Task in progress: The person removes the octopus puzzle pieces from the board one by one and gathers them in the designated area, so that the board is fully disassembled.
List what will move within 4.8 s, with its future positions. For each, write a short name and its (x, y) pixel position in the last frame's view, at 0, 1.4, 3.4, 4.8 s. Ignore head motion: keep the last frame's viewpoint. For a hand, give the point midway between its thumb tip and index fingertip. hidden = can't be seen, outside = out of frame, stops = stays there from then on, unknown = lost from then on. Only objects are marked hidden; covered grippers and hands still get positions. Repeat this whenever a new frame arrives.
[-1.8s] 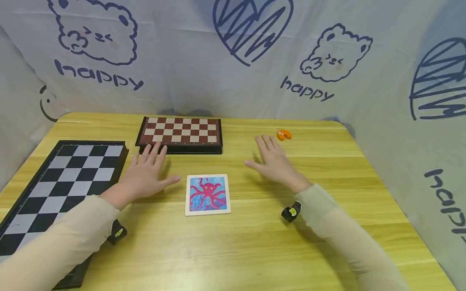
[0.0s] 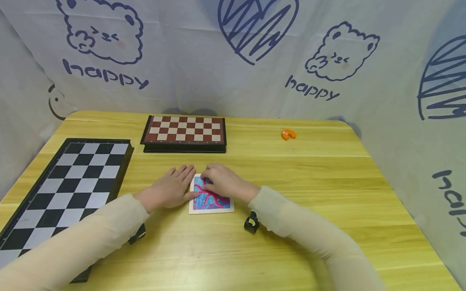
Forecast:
blue and pink corner puzzle piece: (199, 182) (225, 168) hidden (251, 167)
right hand: (201, 182) (227, 162) (234, 162) (206, 183)

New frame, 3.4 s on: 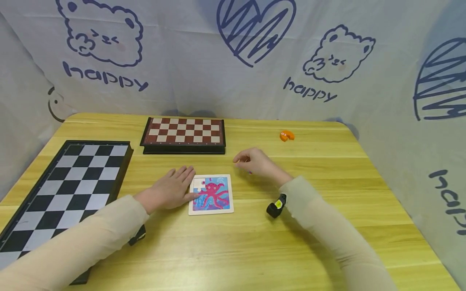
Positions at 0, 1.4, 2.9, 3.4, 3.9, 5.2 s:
blue puzzle piece with pink arch: (210, 182) (211, 182) (269, 164) (274, 167) stops
right hand: (233, 163) (205, 184) (267, 160) (271, 162) (271, 162) (222, 179)

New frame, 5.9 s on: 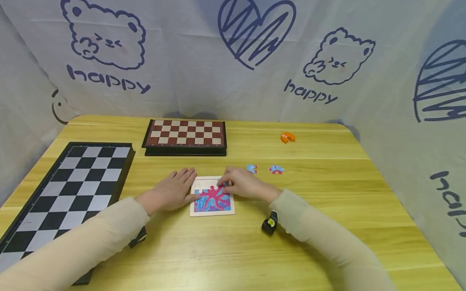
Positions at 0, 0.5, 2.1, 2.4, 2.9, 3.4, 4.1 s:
light blue corner puzzle piece: (224, 184) (224, 183) (298, 169) stops
right hand: (218, 187) (218, 182) (293, 164) (293, 165) (291, 162) (264, 160) (214, 186)

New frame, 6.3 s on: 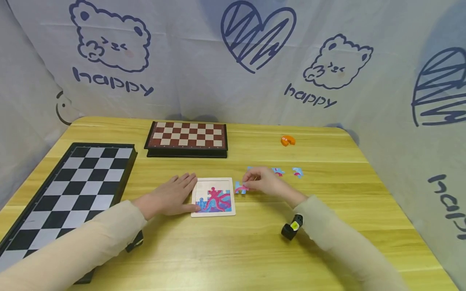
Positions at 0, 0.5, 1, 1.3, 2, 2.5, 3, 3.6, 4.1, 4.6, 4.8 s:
blue puzzle piece with pink tentacle: (241, 188) (256, 192) stops
pink octopus body puzzle piece: (214, 195) (214, 195) (214, 195) (214, 195) (214, 195) (215, 194) (214, 193) (217, 190) (250, 184) (274, 188) (280, 190)
right hand: (241, 182) (254, 186) (254, 185) (248, 181) (218, 189) (213, 193) (213, 190) (218, 183) (250, 177) (272, 181) (277, 183)

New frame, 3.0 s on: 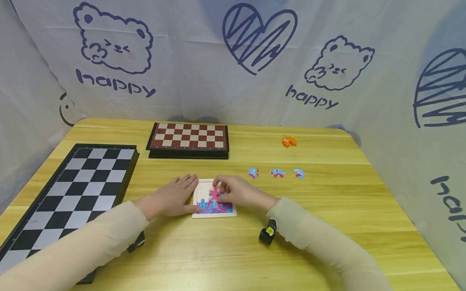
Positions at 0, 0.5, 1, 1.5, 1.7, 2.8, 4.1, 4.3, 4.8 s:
pink octopus body puzzle piece: (216, 194) (218, 191) (251, 185) (275, 189) (281, 191) stops
right hand: (214, 191) (220, 184) (251, 178) (274, 182) (278, 184) (275, 181) (224, 194) stops

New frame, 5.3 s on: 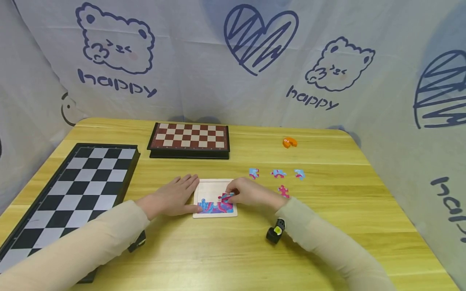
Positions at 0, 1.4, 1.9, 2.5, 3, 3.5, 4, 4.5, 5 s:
pink and blue striped puzzle piece: (226, 196) (298, 190) (306, 191) stops
right hand: (227, 198) (296, 185) (302, 186) (298, 182) (265, 178) (223, 192) (205, 201) (204, 204) (204, 198)

